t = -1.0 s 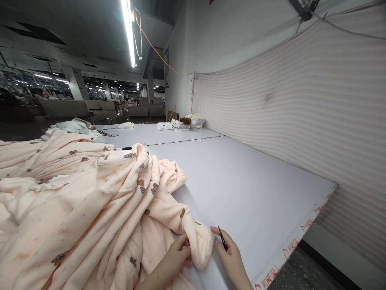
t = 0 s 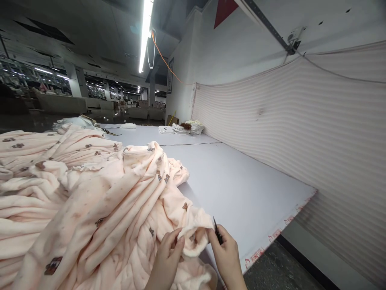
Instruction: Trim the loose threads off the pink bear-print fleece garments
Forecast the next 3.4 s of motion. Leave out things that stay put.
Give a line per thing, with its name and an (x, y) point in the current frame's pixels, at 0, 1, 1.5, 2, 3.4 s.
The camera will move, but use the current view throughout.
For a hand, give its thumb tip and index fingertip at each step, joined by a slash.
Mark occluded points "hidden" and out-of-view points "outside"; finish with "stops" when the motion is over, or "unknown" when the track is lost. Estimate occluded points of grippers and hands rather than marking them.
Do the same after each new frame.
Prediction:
black thread snips: (217, 232) (217, 175) (211, 171) (191, 152) (161, 157)
pink bear-print fleece garment: (172, 230) (188, 183) (193, 171) (161, 161) (145, 167)
left hand: (184, 234)/(184, 230) (208, 182)/(205, 182) (200, 164)/(206, 167) (145, 150)/(142, 150) (120, 188)/(122, 181)
right hand: (208, 227)/(209, 239) (209, 177)/(211, 178) (210, 171)/(206, 172) (188, 151)/(188, 157) (154, 161)/(153, 161)

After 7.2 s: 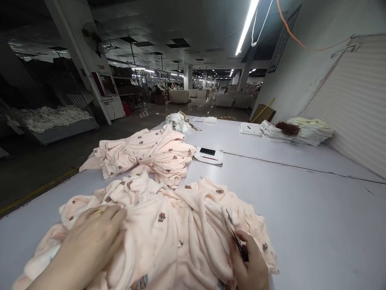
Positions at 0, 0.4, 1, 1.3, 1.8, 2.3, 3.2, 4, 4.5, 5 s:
black thread snips: (238, 240) (252, 268) (243, 234) (235, 255) (239, 251) (244, 234) (237, 253) (256, 241) (265, 235) (272, 280)
pink bear-print fleece garment: (187, 242) (207, 233) (204, 234) (203, 234) (203, 233) (204, 236) (199, 234) (199, 242) (203, 244) (217, 242)
left hand: (125, 226)/(125, 228) (210, 248)/(216, 241) (217, 254)/(218, 254) (214, 249)/(222, 246) (212, 251)/(222, 246) unknown
right hand: (235, 242)/(235, 233) (239, 254)/(234, 260) (232, 230)/(232, 233) (231, 254)/(227, 240) (235, 247)/(228, 242) (234, 232)/(233, 231) (235, 252)/(229, 244) unknown

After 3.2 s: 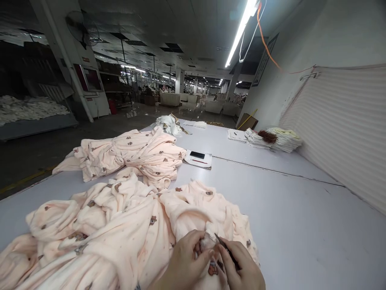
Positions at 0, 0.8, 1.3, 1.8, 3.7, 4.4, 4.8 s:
black thread snips: (226, 248) (242, 236) (249, 231) (254, 270) (228, 260) (225, 230) (229, 226)
pink bear-print fleece garment: (190, 234) (191, 240) (192, 244) (207, 240) (202, 234) stops
left hand: (211, 249)/(211, 245) (178, 210)/(184, 203) unknown

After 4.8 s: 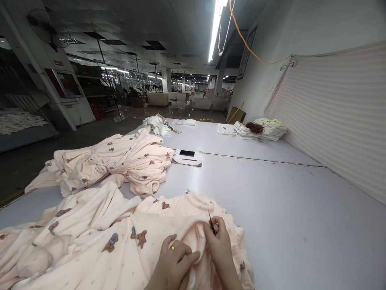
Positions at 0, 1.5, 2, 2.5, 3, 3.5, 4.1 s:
black thread snips: (212, 226) (224, 283) (229, 238) (224, 269) (222, 263) (219, 267) (213, 264)
pink bear-print fleece garment: (184, 238) (191, 246) (193, 246) (193, 246) (192, 245) stops
left hand: (185, 264)/(199, 255) (198, 255)/(200, 245) (206, 281)/(207, 257) (199, 261)/(205, 264) (197, 257)/(205, 252) (197, 260)/(208, 254) (198, 261)/(206, 260)
right hand: (205, 224)/(211, 227) (221, 258)/(217, 263) (221, 237)/(221, 241) (219, 267)/(214, 260) (221, 259)/(215, 258) (215, 269)/(209, 270) (218, 271)/(215, 251)

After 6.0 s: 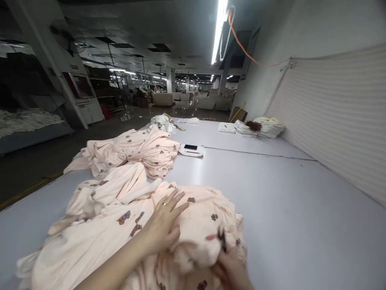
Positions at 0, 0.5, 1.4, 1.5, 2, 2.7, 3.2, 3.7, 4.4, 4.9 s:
black thread snips: (222, 239) (250, 226) (242, 234) (238, 233) (243, 237) (231, 229) (230, 231) (232, 253) (234, 208) (234, 208)
pink bear-print fleece garment: (190, 234) (206, 228) (217, 216) (217, 216) (217, 216) (214, 215) (210, 219) (204, 228) (208, 218) (205, 212)
left hand: (178, 230)/(187, 211) (217, 262)/(218, 258) (231, 227)/(233, 224) (232, 228)/(234, 224) (234, 232)/(237, 229) (221, 222)/(220, 224) (212, 216)/(210, 218) (202, 225)/(203, 221) (208, 224)/(214, 216) (209, 219)/(214, 212)
right hand: (211, 245)/(210, 245) (247, 225)/(246, 226) (241, 235)/(237, 226) (241, 236)/(236, 229) (241, 234)/(236, 228) (228, 229)/(223, 225) (232, 230)/(224, 233) (228, 253)/(223, 246) (230, 207)/(229, 206) (228, 207)/(226, 207)

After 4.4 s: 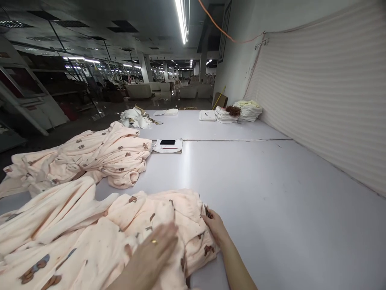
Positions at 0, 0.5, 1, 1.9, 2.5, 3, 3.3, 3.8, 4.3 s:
black thread snips: (208, 213) (204, 218) (192, 222) (193, 227) (170, 238) (187, 247) (192, 259) (203, 250) (205, 232)
pink bear-print fleece garment: (172, 238) (168, 230) (167, 233) (165, 234) (160, 234) (161, 239) (164, 246) (157, 250) (167, 234)
left hand: (167, 251)/(176, 237) (173, 239)/(181, 228) (168, 229)/(171, 232) (167, 240)/(172, 235) (159, 241)/(164, 228) (161, 229)/(166, 238) (166, 238)/(163, 228) (143, 258)/(143, 252) (192, 245)/(192, 226)
right hand: (203, 213)/(202, 210) (196, 218)/(196, 217) (191, 226)/(191, 219) (184, 230)/(185, 220) (170, 240)/(165, 233) (191, 246)/(184, 254) (190, 263)/(187, 262) (197, 245)/(199, 240) (198, 232)/(196, 223)

